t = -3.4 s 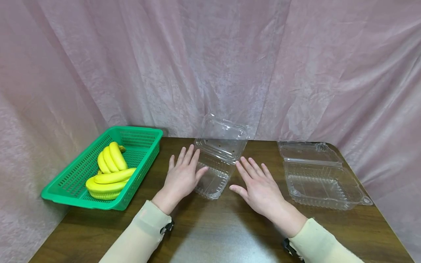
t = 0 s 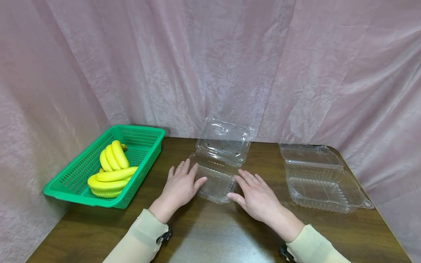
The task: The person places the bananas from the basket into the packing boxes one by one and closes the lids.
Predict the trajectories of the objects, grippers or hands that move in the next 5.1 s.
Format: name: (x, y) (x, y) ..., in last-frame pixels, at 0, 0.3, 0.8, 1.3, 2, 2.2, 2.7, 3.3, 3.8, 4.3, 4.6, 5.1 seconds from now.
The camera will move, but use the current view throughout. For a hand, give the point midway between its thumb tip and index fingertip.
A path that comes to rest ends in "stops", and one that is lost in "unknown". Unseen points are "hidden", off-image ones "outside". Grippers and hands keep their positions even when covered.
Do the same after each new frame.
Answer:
clear plastic clamshell box: (220, 162) (221, 163) (223, 163) (224, 163) (225, 163) (225, 163) (225, 164) (222, 172) (220, 171) stops
right hand: (230, 185) (231, 184) (234, 183) (236, 181) (240, 179) (241, 179) (241, 179) (239, 179) (238, 176) (236, 178) (234, 179) unknown

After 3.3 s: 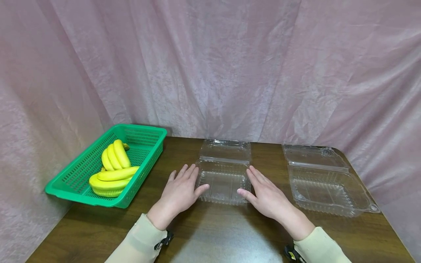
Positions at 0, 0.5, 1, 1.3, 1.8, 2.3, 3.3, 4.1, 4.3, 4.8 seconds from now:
left hand: (201, 176) (198, 175) (196, 175) (195, 175) (196, 174) (197, 169) (181, 158) (161, 153) (156, 153) (147, 153)

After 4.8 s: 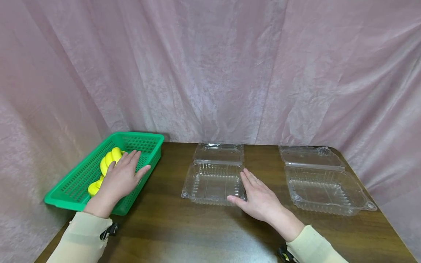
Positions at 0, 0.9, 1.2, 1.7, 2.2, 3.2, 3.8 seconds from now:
left hand: (144, 159) (136, 161) (134, 163) (130, 169) (127, 168) (119, 156) (115, 156)

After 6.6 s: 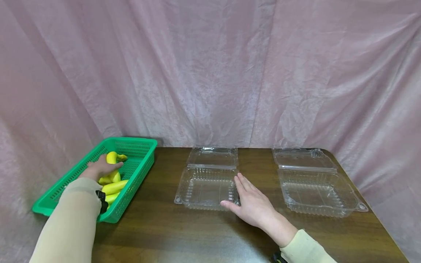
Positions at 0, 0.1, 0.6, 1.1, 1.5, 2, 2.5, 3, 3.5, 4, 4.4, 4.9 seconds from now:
bunch of yellow bananas: hidden hidden hidden (120, 161) (119, 155) (118, 144) (120, 137) (129, 131) (145, 132) (161, 138) (172, 142) (187, 147)

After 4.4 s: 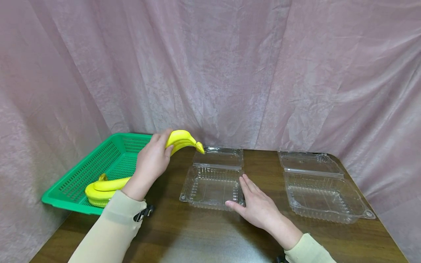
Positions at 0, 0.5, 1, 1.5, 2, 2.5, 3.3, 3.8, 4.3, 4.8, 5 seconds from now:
bunch of yellow bananas: (179, 140) (194, 147) (206, 152) (211, 155) (215, 159) (216, 160) (219, 168) (220, 174) stops
left hand: (171, 138) (187, 144) (199, 149) (204, 153) (209, 156) (210, 157) (214, 164) (216, 169) (218, 170) (219, 174) (219, 174)

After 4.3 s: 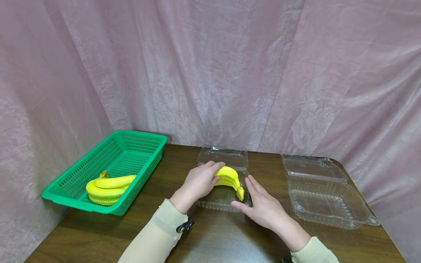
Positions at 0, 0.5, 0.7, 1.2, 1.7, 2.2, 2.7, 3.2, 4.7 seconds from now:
left hand: (221, 171) (221, 175) (222, 175) (221, 168) (213, 160) (207, 157) (204, 157) (201, 158) (199, 161)

